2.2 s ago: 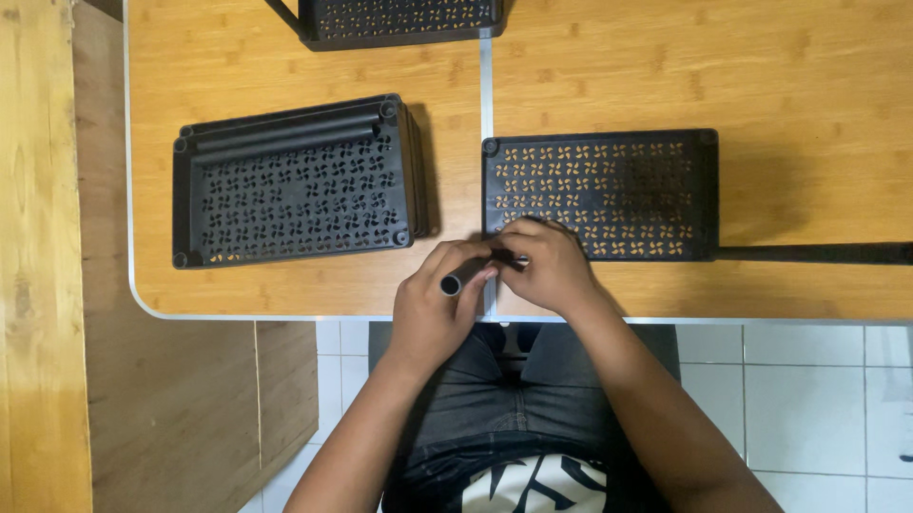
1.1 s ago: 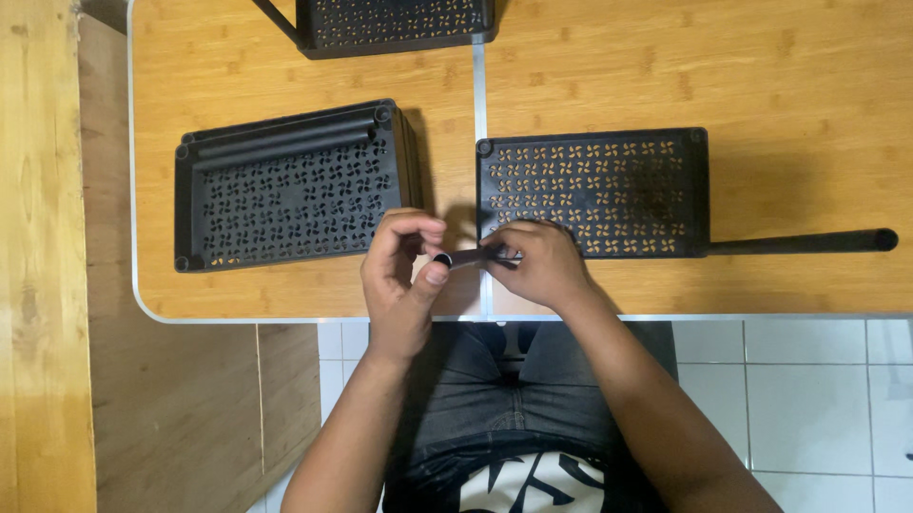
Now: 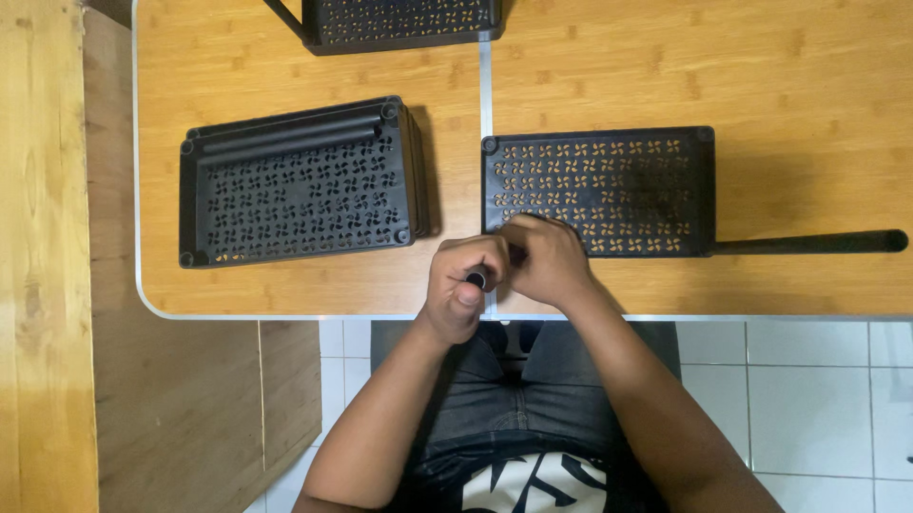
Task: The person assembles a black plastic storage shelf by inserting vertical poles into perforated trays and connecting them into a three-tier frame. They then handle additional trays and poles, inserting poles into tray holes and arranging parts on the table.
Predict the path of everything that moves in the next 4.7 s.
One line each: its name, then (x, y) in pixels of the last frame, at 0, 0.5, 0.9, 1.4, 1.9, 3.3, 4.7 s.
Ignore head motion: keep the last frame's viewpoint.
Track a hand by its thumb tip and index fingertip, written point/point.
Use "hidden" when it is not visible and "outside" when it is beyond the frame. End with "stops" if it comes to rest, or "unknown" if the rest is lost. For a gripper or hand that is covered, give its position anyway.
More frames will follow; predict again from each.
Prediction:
left hand: (469, 292)/(488, 287) (461, 300)/(481, 283) (504, 291)/(495, 265) (515, 263)/(498, 274) (525, 260)/(485, 287) (519, 240)/(485, 275) (525, 256)/(487, 286)

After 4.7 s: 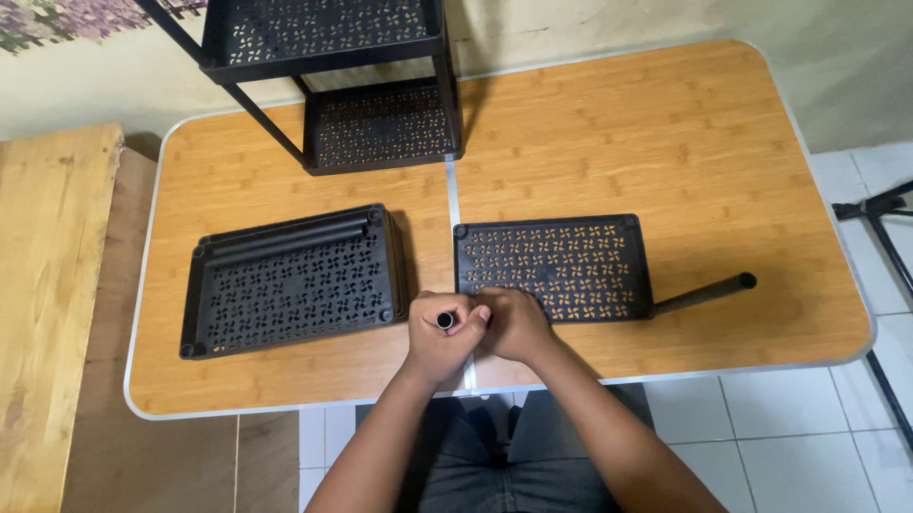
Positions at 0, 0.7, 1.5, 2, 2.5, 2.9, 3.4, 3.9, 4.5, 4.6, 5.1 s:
left hand: (486, 308)/(455, 336) (489, 318)/(448, 333) (476, 300)/(463, 324) (484, 317)/(450, 334) (477, 327)/(438, 323) (488, 318)/(466, 327) (430, 325)/(432, 305) (446, 317)/(462, 334) (452, 320)/(442, 346) stops

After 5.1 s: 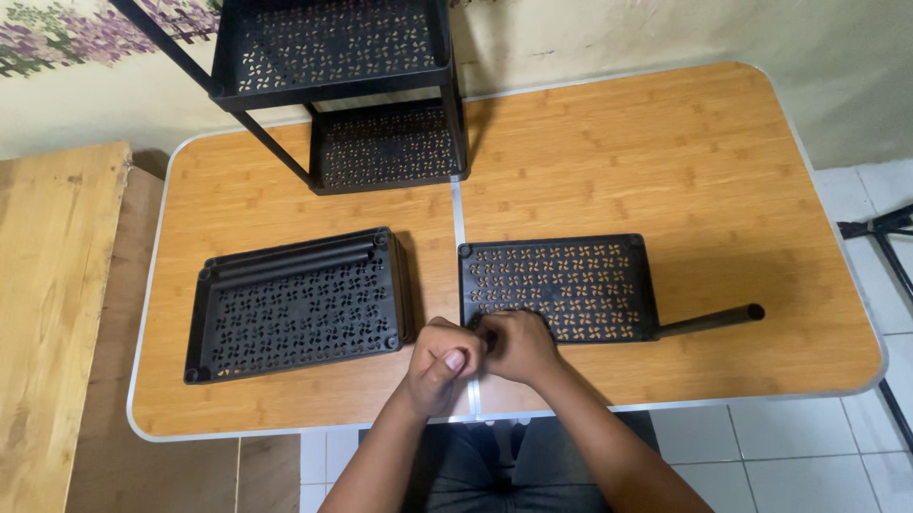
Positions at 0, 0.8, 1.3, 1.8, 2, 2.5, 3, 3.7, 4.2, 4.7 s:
left hand: (459, 355)/(455, 377) (469, 359)/(451, 375) (457, 363)/(443, 375) (455, 343)/(471, 349) (449, 349)/(468, 364) (457, 346)/(456, 369) (463, 349)/(447, 367) (475, 344)/(453, 363) (459, 346)/(452, 362) (460, 371)/(449, 373)

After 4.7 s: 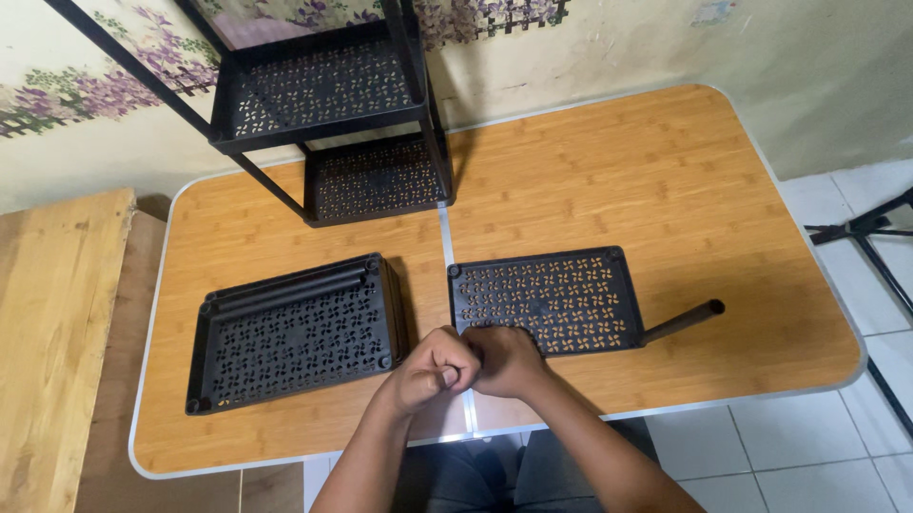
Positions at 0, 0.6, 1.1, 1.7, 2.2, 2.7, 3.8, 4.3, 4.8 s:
black perforated tray: (544, 304) (542, 300) (555, 286) (561, 306) (552, 299) (542, 295) (534, 285) stops
black plastic pole: (459, 365) (464, 364) (507, 368) (592, 398) (633, 370) (650, 331) (662, 317) stops
left hand: (447, 379)/(440, 386) (450, 353)/(449, 376) (470, 331)/(483, 327) (487, 371)/(494, 347) (505, 397)/(512, 374) (521, 412)/(535, 378) (460, 391)/(459, 346) (388, 348)/(361, 305) (308, 327)/(270, 290)
right hand: (460, 373)/(470, 356) (451, 374)/(469, 356) (505, 390)/(515, 378) (574, 418)/(575, 408) (609, 400)/(595, 376) (625, 364)/(651, 342) (479, 356)/(485, 316) (400, 325)/(397, 275) (345, 312)/(340, 258)

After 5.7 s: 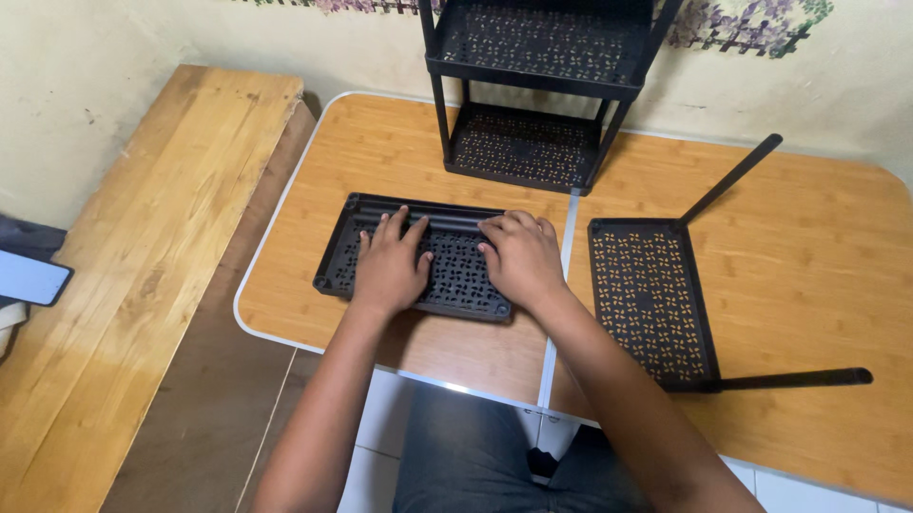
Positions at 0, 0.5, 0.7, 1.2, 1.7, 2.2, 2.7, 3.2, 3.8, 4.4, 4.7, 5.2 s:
black plastic pole: (434, 224) (434, 232) (433, 241) (446, 228) (476, 228) (592, 266) (684, 343) (699, 349) (591, 350) (615, 336) (617, 334) (610, 347)
left hand: (428, 256)/(422, 216) (424, 252)/(418, 222) (423, 253)/(416, 231) (414, 239)/(409, 221) (433, 236)/(418, 214) (515, 277)/(509, 258) (598, 361)/(618, 390) (603, 380)/(601, 358) (573, 391)/(552, 346) (640, 342)/(651, 315) (622, 336)/(628, 313) (616, 346)/(623, 327)
right hand: (482, 246)/(482, 227) (480, 250)/(478, 229) (478, 248)/(478, 235) (490, 229)/(487, 215) (534, 235)/(531, 218) (700, 258)/(659, 253) (854, 302)/(789, 295) (875, 323)/(832, 269) (715, 330)/(688, 319) (632, 357)/(617, 346) (612, 383)/(627, 354) (596, 395)/(614, 367)

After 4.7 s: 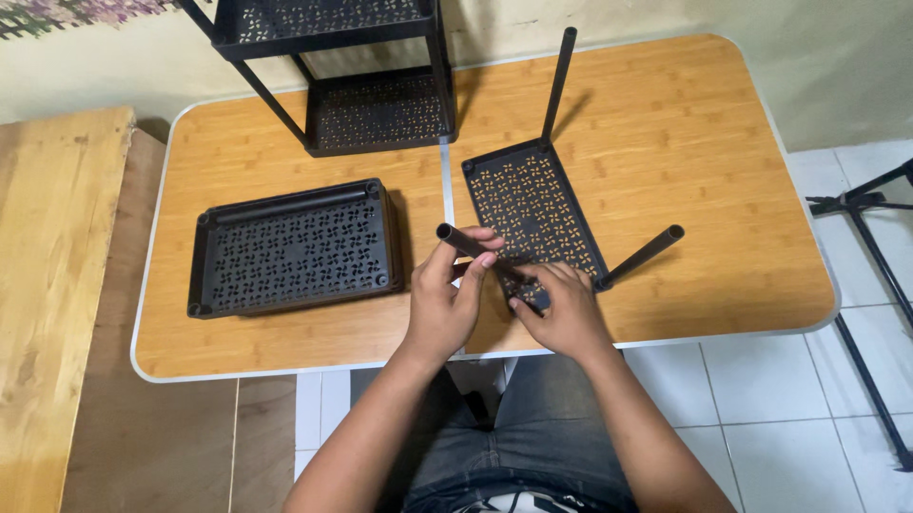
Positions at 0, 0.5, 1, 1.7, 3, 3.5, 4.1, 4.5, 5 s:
black plastic pole: (484, 255) (488, 270) (504, 284) (521, 291) (518, 290) (523, 285) (515, 281) (522, 274) (524, 278)
left hand: (488, 255)/(488, 232) (494, 267)/(495, 247) (506, 289)/(509, 268) (543, 320)/(540, 295) (551, 292)/(529, 307) (557, 287)/(535, 301) (548, 284)/(522, 298) (529, 264)/(528, 297) (532, 271)/(529, 300)
right hand: (514, 303)/(521, 271) (510, 319)/(518, 288) (510, 310)/(519, 292) (512, 312)/(519, 295) stops

